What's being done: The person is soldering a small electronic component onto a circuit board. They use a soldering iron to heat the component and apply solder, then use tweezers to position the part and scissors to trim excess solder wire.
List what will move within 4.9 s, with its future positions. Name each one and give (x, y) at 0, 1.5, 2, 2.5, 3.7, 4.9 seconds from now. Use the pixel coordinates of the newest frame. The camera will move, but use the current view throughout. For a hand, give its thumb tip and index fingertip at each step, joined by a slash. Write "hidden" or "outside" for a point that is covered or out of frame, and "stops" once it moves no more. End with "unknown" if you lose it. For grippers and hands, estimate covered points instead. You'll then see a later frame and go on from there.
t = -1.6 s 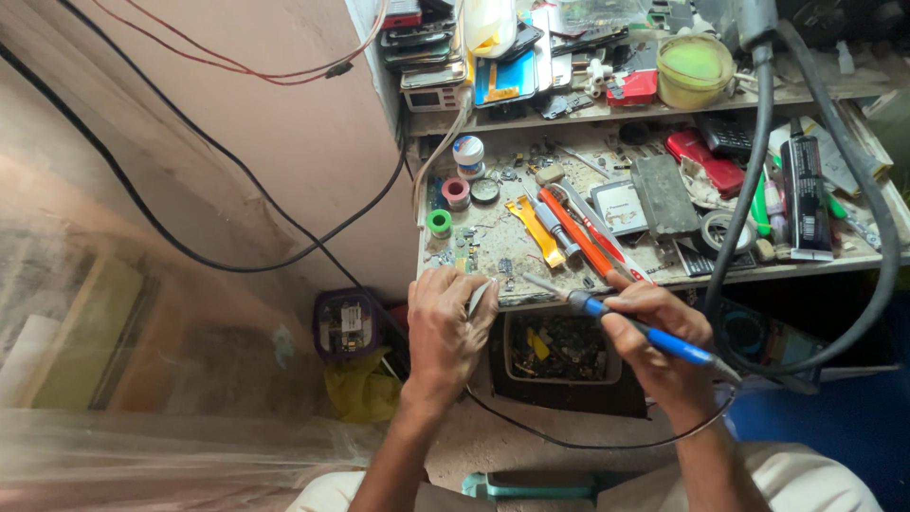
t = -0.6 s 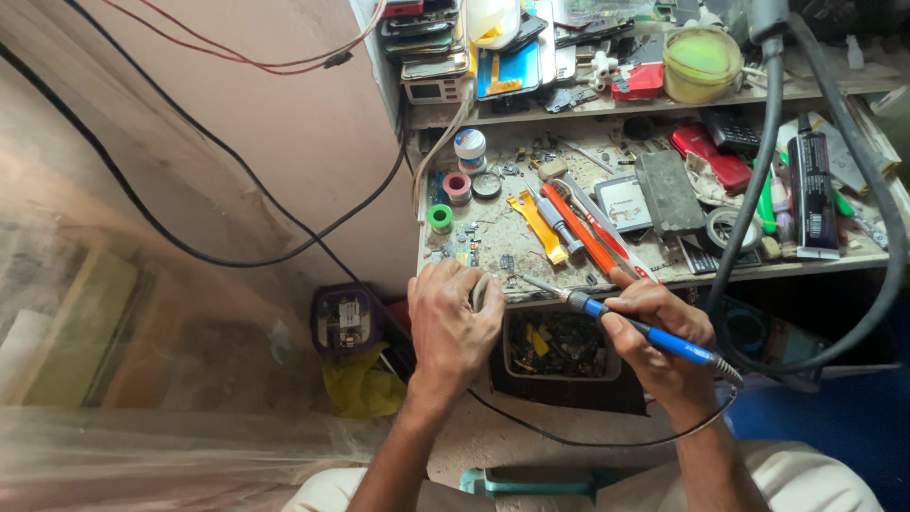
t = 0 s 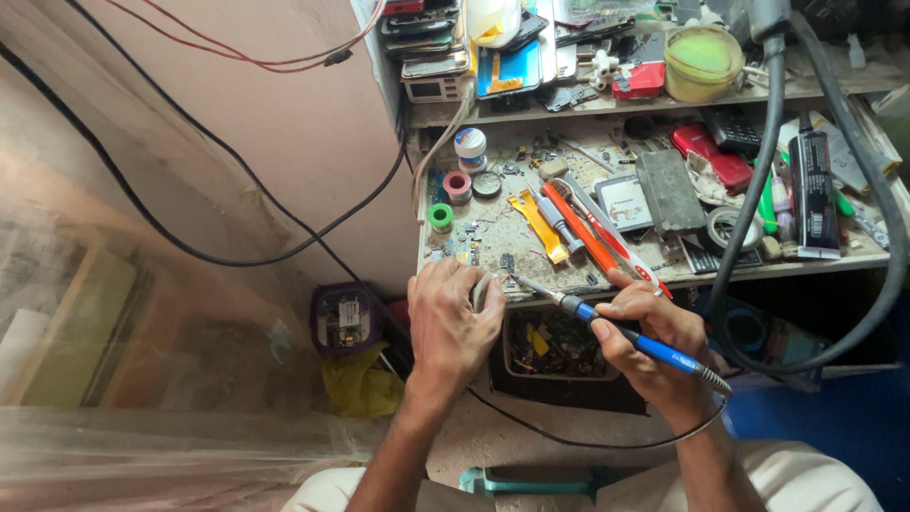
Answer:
right hand: (598, 322)/(606, 314) (600, 318)/(607, 313) (602, 317)/(609, 311) (603, 317)/(610, 311) (617, 314)/(618, 307) (612, 318)/(620, 309)

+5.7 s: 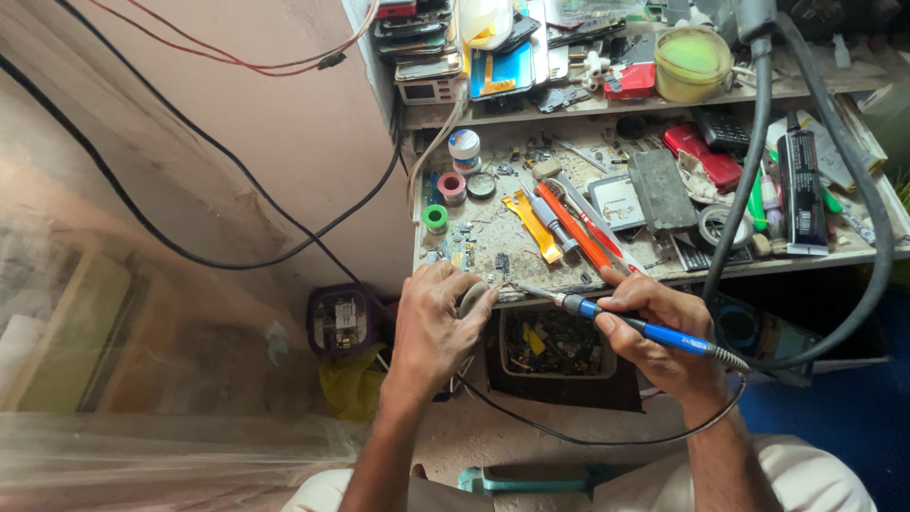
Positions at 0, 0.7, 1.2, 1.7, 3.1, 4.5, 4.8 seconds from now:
blue soldering iron: (621, 321) (621, 322) (640, 313) (628, 318) stops
right hand: (606, 321)/(614, 311) (606, 323)/(613, 312) (619, 306)/(620, 299) (610, 312)/(611, 304) stops

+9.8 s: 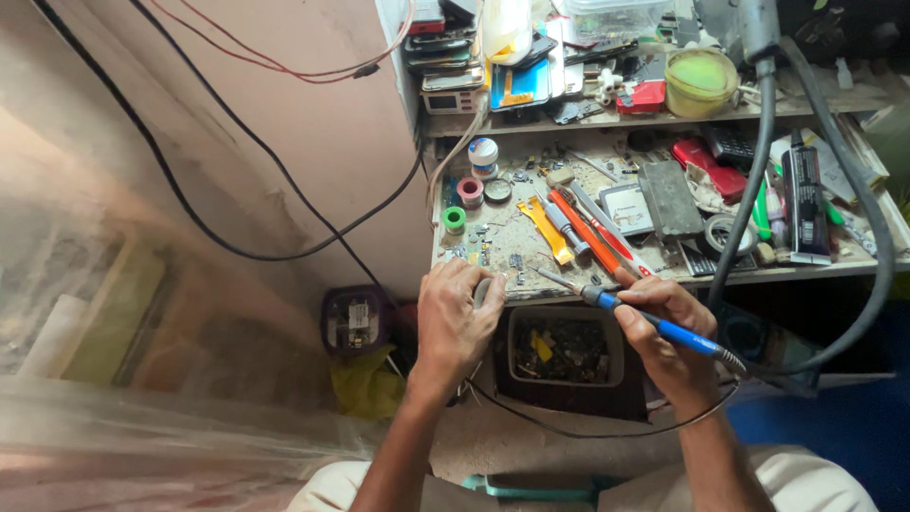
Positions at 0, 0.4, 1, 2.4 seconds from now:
blue soldering iron: (640, 317) (630, 320) (627, 320) (622, 328)
right hand: (622, 308)/(625, 302) (611, 312)/(613, 304) (608, 312)/(612, 303) (601, 324)/(614, 313)

